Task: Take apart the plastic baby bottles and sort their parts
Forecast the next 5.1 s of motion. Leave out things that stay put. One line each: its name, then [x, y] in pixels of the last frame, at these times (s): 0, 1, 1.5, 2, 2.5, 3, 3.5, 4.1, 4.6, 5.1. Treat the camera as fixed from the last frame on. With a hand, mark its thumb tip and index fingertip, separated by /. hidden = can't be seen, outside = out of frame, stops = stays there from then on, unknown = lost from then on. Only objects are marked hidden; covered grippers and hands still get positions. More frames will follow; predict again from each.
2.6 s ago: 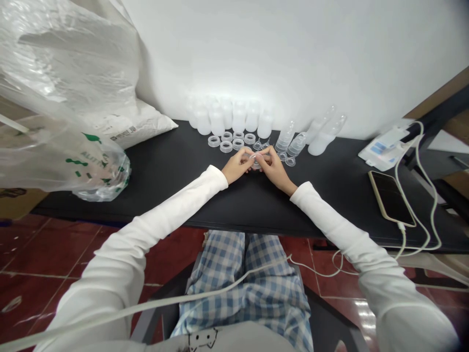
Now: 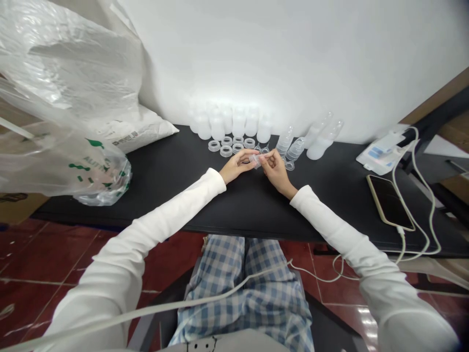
translucent collar ring with nipple: [256, 160] [250, 171] [248, 172] [249, 170] [265, 154] [259, 158] [258, 161] [261, 165] [261, 161] [261, 158]
frosted baby bottle body: [194, 120] [194, 120] [193, 118] [188, 117] [236, 149] [241, 156] [238, 161] [241, 162] [241, 160] [241, 158]
left hand: [257, 164]/[259, 155] [197, 133]/[182, 115] [199, 124]/[193, 119] [197, 122]/[186, 120] [229, 157]/[229, 138] [236, 162]/[242, 146] [236, 168]/[238, 154] [240, 171]/[243, 153] [240, 168]/[242, 150] [240, 167]/[241, 149]
right hand: [260, 157]/[266, 160] [249, 171]/[249, 167] [245, 177]/[247, 167] [247, 175]/[248, 165] [259, 162]/[272, 152] [256, 166]/[260, 155] [258, 167]/[258, 159] [264, 158]/[267, 151] [256, 170]/[259, 158] [256, 168]/[261, 149]

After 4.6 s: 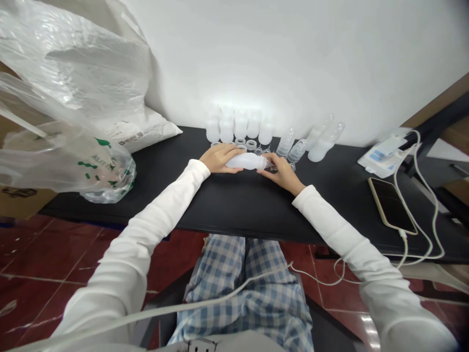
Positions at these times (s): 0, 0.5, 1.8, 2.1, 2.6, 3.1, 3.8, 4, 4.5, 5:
clear dome bottle cap: [301, 146] [301, 146] [301, 146] [301, 146] [301, 146] [301, 146] [301, 146] [303, 146] [299, 149] [275, 160]
right hand: [257, 171]/[260, 159] [258, 170]/[263, 150] [258, 168]/[260, 156] [258, 168]/[260, 157] [262, 162]/[263, 164] [262, 165]/[265, 169] [299, 144]/[306, 135] [297, 145]/[303, 139] [298, 147]/[299, 137] [271, 161]/[275, 153]

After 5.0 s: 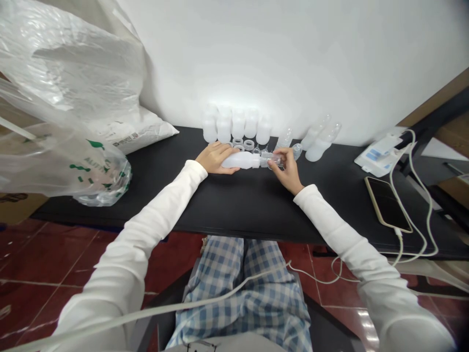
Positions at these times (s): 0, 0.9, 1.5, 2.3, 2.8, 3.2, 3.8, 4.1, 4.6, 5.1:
left hand: [237, 168]/[238, 151] [238, 170]/[238, 155] [239, 171]/[240, 154] [243, 173]/[247, 154] stops
right hand: [269, 161]/[272, 153] [260, 171]/[262, 164] [259, 172]/[262, 162] [269, 162]/[269, 164] [258, 176]/[260, 159] [258, 173]/[264, 165] [264, 164]/[263, 163] [256, 177]/[260, 160] [263, 163]/[267, 167] [257, 174]/[260, 160]

